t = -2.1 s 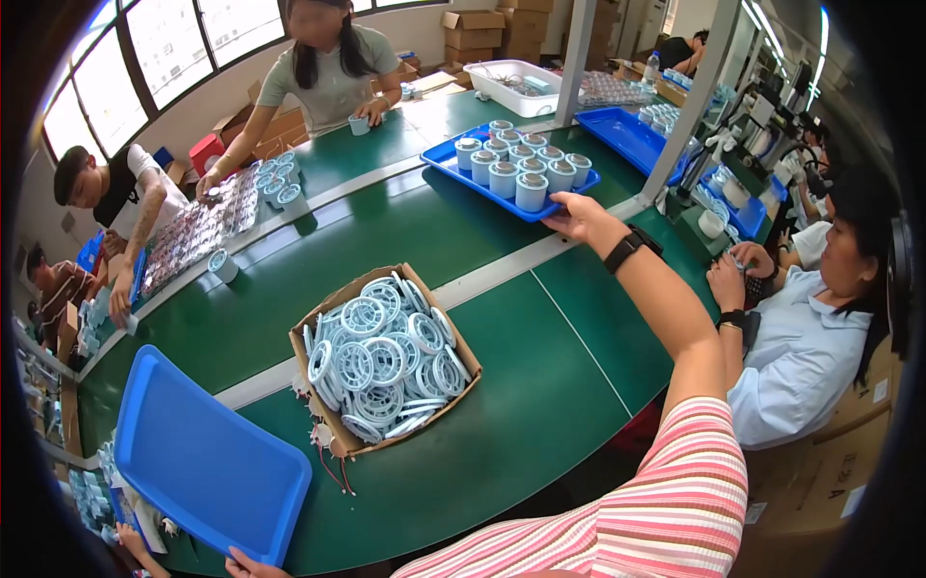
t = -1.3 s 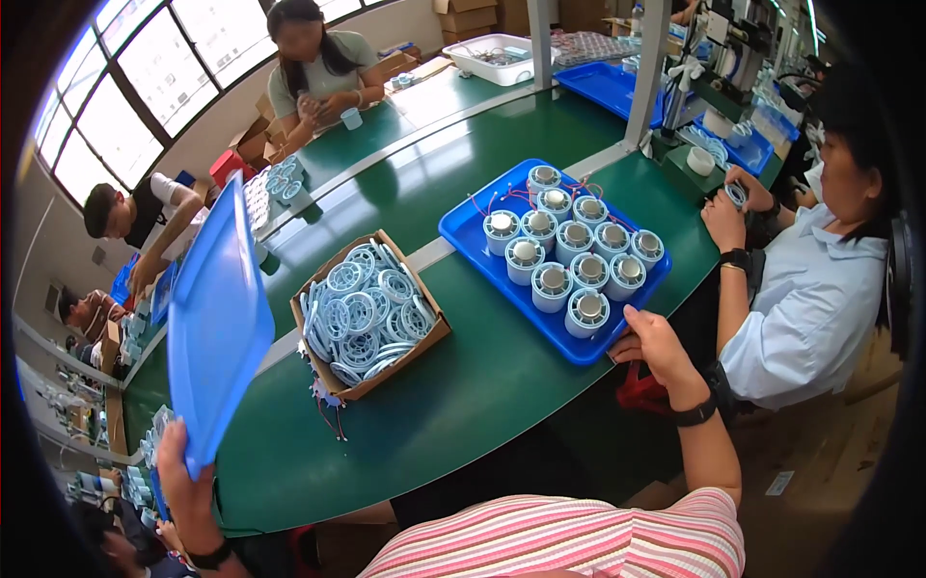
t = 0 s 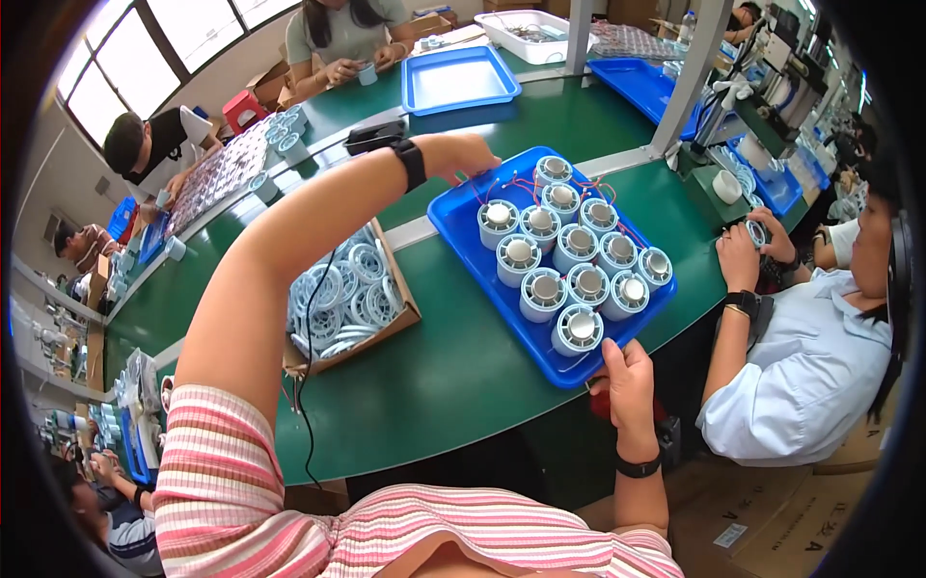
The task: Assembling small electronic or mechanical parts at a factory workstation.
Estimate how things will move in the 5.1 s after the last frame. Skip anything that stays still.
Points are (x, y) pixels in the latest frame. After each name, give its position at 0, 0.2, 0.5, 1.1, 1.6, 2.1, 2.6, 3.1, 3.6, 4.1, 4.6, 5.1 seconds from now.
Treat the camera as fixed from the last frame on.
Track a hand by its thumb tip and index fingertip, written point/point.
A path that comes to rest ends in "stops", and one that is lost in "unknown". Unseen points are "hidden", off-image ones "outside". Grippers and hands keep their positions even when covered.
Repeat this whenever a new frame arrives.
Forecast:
blue plastic tray: (551, 264) (542, 242) (568, 252) (195, 425) (236, 418) (228, 400) stops
light blue cylindrical motor housing: (577, 329) (576, 314) (639, 338) (226, 505) (241, 461) (229, 441) (207, 463) (201, 459) (305, 456) (358, 451) (365, 453) (355, 449)
light blue cylindrical motor housing: (627, 293) (628, 264) (708, 258) (252, 318) (264, 367) (256, 348) (238, 362) stops
light blue cylindrical motor housing: (586, 285) (585, 261) (644, 256) (214, 390) (252, 406) (239, 385) (228, 395) stops
light blue cylindrical motor housing: (544, 293) (535, 273) (563, 287) (218, 450) (261, 440) (244, 419) (239, 422) (233, 424) stops
light blue cylindrical motor housing: (518, 259) (502, 238) (492, 246) (164, 474) (229, 455) (214, 434) stops
light blue cylindrical motor housing: (540, 227) (524, 200) (516, 180) (137, 420) (211, 431) (199, 409) stops
light blue cylindrical motor housing: (498, 223) (473, 201) (417, 212) (131, 471) (208, 461) (195, 440) stops
light blue spoked plastic ring: hidden hidden hidden hidden hidden hidden (310, 332) (338, 425) (379, 414) (346, 454) (361, 454) (350, 450)
left hand: (501, 163)/(490, 178) (459, 159)/(458, 157) (387, 126)/(402, 115) (89, 394)/(101, 387) (180, 432)/(185, 425) (169, 411)/(169, 402) (246, 432)/(252, 408) (259, 440)/(238, 402) (349, 458)/(317, 409) (375, 470)/(366, 419) (381, 473)/(378, 421) (365, 465)/(380, 415)
right hand: (610, 337)/(597, 345) (612, 328)/(599, 326) (674, 396)/(652, 372) (257, 447)/(260, 440) (272, 424)/(279, 419) (271, 417)/(259, 388) (320, 320)/(318, 308) (380, 408)/(356, 407) (412, 419)/(388, 389) (379, 468)/(337, 424) (389, 470)/(348, 429) (388, 462)/(350, 423)

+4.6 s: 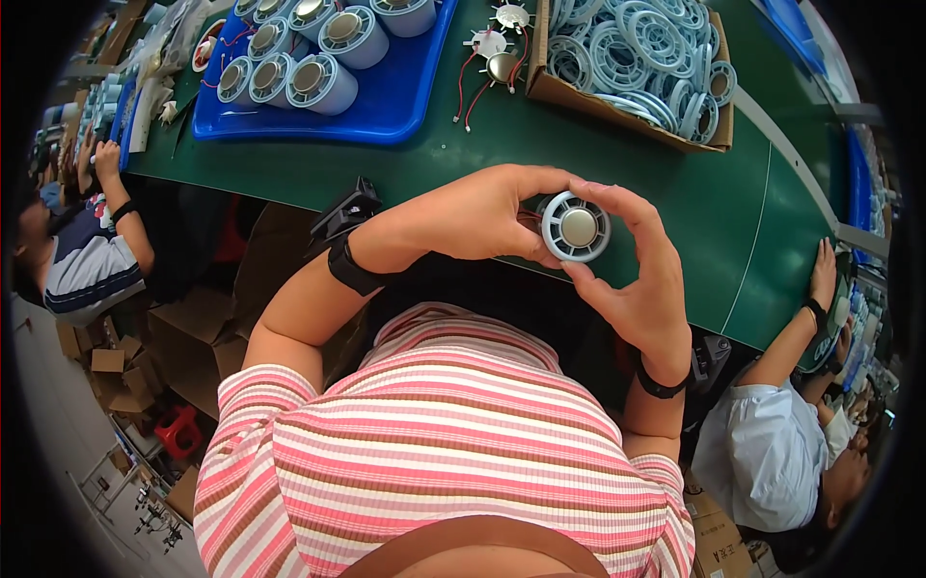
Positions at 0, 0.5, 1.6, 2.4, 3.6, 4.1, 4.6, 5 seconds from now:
light blue cylindrical motor housing: (573, 227) (586, 218) (844, 284) (844, 284) hidden hidden hidden hidden
light blue cylindrical motor housing: (404, 12) (404, 12) (404, 12) (404, 12) (522, 182) (548, 196) (574, 215) (579, 222)
light blue spoked plastic ring: (576, 225) (590, 216) (853, 288) (853, 288) hidden hidden hidden hidden
light blue spoked plastic ring: hidden hidden hidden hidden (641, 204) (629, 204) (575, 219) (576, 227)
left hand: (561, 262)/(593, 197) (570, 244)/(603, 192) (560, 221)/(581, 187) (424, 73)/(420, 51) (522, 219)/(552, 142) (542, 238)/(562, 171) (566, 253)/(595, 190) (564, 259)/(597, 200)
right hand: (573, 265)/(594, 187) (581, 255)/(603, 181) (760, 244)/(799, 246) (741, 267)/(749, 254) (630, 231)/(660, 213) (606, 230)/(651, 182) (577, 253)/(601, 176) (581, 258)/(598, 183)

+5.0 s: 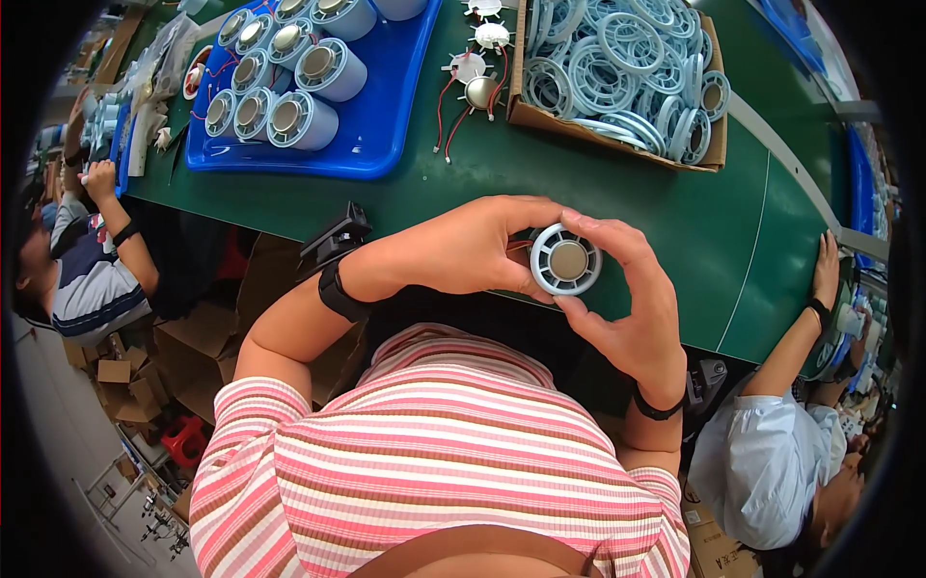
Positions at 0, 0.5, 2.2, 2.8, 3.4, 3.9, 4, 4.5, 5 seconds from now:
light blue cylindrical motor housing: (564, 260) (567, 257) (824, 276) hidden hidden hidden hidden hidden hidden
light blue cylindrical motor housing: (330, 69) (330, 69) (342, 65) (366, 50) (566, 245) (590, 200) (574, 188) (536, 215) (543, 228)
light blue spoked plastic ring: (566, 259) (564, 258) (829, 277) hidden hidden hidden hidden hidden hidden
light blue spoked plastic ring: hidden hidden hidden (689, 81) (693, 189) (637, 204) (632, 198) (605, 225) (605, 225)
left hand: (551, 296)/(585, 233) (560, 262)/(578, 230) (339, 89)/(337, 47) (357, 80)/(357, 35) (546, 280)/(571, 234) (556, 223)/(575, 165) (538, 214)/(555, 154) (520, 258)/(534, 180) (544, 273)/(564, 196)
right hand: (568, 294)/(582, 224) (570, 290)/(590, 223) (663, 371)/(664, 369) (696, 78)/(708, 59) (711, 223)/(723, 212) (634, 242)/(639, 233) (631, 237)/(636, 227) (615, 245)/(660, 208) (580, 253)/(650, 200)

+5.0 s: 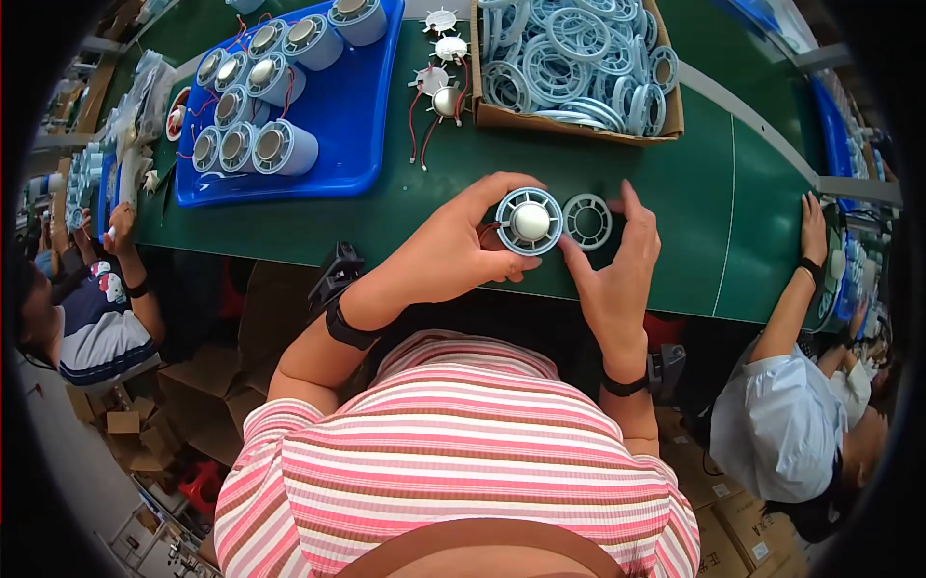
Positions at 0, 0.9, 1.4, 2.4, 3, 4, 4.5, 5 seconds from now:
light blue cylindrical motor housing: (528, 223) (547, 244) (547, 244) (800, 222) hidden hidden hidden hidden
light blue cylindrical motor housing: (284, 147) (284, 147) (284, 147) (304, 130) (489, 229) (529, 244) stops
light blue spoked plastic ring: (586, 221) (547, 244) (547, 242) (809, 223) hidden hidden hidden hidden
light blue spoked plastic ring: hidden hidden hidden hidden (625, 55) (577, 230) (531, 247) (528, 247)
left hand: (534, 264)/(544, 190) (534, 280)/(557, 215) (539, 249)/(556, 210) (306, 164)/(314, 94) (477, 251)/(500, 184) (527, 285)/(543, 210) (529, 272)/(554, 204) (509, 272)/(551, 208)
right hand: (568, 243)/(626, 181) (545, 282)/(562, 184) (548, 275)/(560, 202) (623, 106)/(626, 101) (597, 55)/(601, 39) (567, 252)/(588, 182) (537, 273)/(556, 205) (528, 278)/(557, 219)

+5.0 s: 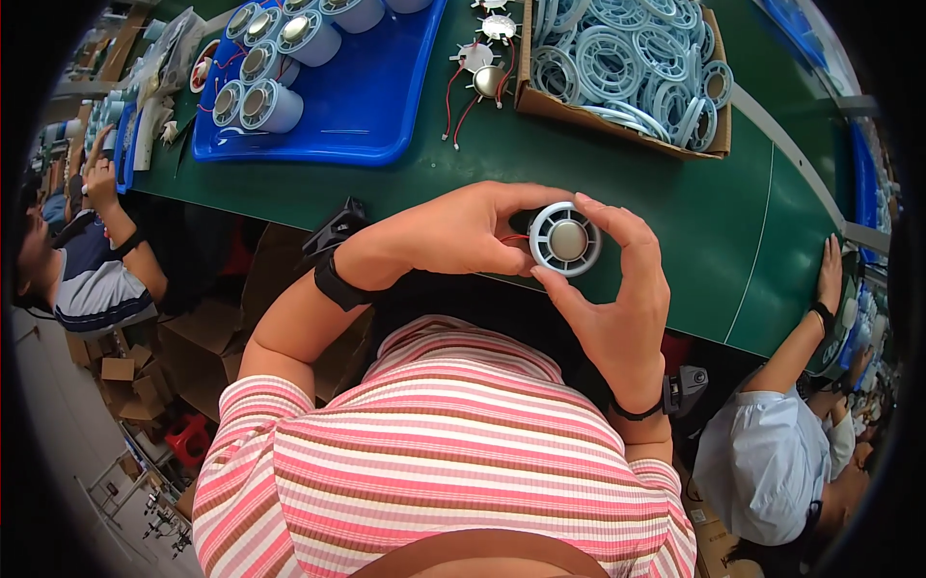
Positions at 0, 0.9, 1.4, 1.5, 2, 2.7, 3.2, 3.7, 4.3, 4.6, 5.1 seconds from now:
light blue cylindrical motor housing: (563, 240) (673, 273) (850, 294) (850, 294) (850, 294) hidden hidden hidden hidden hidden hidden
light blue cylindrical motor housing: (271, 107) (271, 107) (285, 101) (291, 105) (464, 164) (543, 220) (566, 238) (562, 234) (826, 261) stops
light blue cylindrical motor housing: (265, 65) (265, 65) (265, 65) (265, 65) (265, 65) (265, 65) (265, 65) (265, 65) (290, 66) (290, 66) (518, 193)
light blue spoked plastic ring: (564, 238) (685, 275) (853, 292) (853, 292) (853, 292) hidden hidden hidden hidden hidden hidden
light blue spoked plastic ring: hidden hidden (669, 73) (667, 71) (602, 222) (612, 221) (571, 239) (564, 236) (819, 251) (819, 251) hidden
light blue spoked plastic ring: hidden hidden hidden hidden hidden hidden hidden hidden hidden outside (654, 182)
left hand: (531, 262)/(581, 202) (441, 166)/(443, 117) (271, 128)/(292, 67) (278, 136)/(297, 73) (441, 195)/(451, 116) (538, 266)/(560, 191) (549, 269)/(580, 196) (556, 220)/(575, 197) (300, 81)/(272, 38) (314, 96)/(279, 42) (515, 236)/(521, 161)
right hand: (549, 271)/(590, 214) (660, 264)/(713, 229) (690, 77)/(695, 67) (689, 68)/(694, 58) (623, 213)/(616, 182) (589, 246)/(642, 183) (556, 269)/(594, 194) (548, 267)/(582, 192) (756, 191)/(782, 169) (668, 27)/(672, 9) (656, 214)/(668, 195)

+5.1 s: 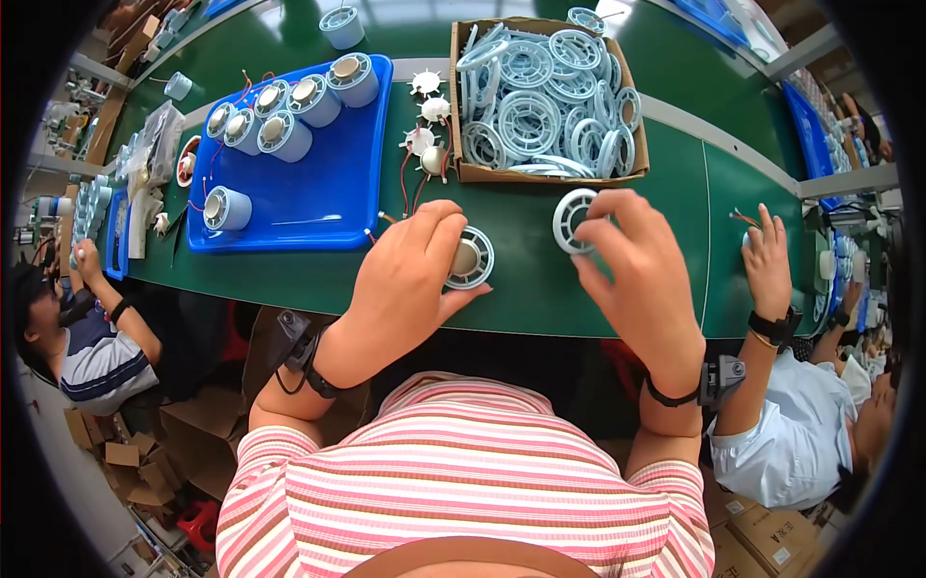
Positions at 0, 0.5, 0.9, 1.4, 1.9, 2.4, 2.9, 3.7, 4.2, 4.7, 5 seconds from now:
light blue cylindrical motor housing: (464, 256) (473, 260) (475, 270) (504, 295) (500, 296) (689, 255) (745, 233) hidden hidden hidden hidden
light blue cylindrical motor housing: (226, 208) (226, 208) (226, 208) (226, 208) (226, 208) (255, 210) (293, 213) (481, 272) (476, 265) (498, 273) (504, 277)
light blue spoked plastic ring: (577, 220) (564, 244) (549, 256) (508, 293) (503, 294) (701, 253) (750, 233) hidden hidden hidden hidden
light blue spoked plastic ring: hidden hidden hidden hidden hidden hidden hidden (567, 84) (570, 268) (535, 272) (512, 276)
left hand: (474, 292)/(465, 228) (479, 298)/(481, 226) (489, 307)/(495, 244) (509, 324)/(530, 265) (502, 287)/(520, 264) (269, 203)/(256, 167) (304, 245)/(292, 183) (483, 305)/(501, 248) (484, 303)/(490, 223) (502, 306)/(514, 241) (504, 306)/(521, 244)
right hand: (592, 245)/(596, 226) (556, 269)/(586, 212) (540, 286)/(574, 218) (522, 325)/(519, 262) (522, 319)/(512, 267) (679, 261)/(695, 227) (559, 74)/(546, 57) (584, 108)/(574, 86) (558, 279)/(563, 230) (535, 304)/(538, 246) (506, 307)/(512, 232)

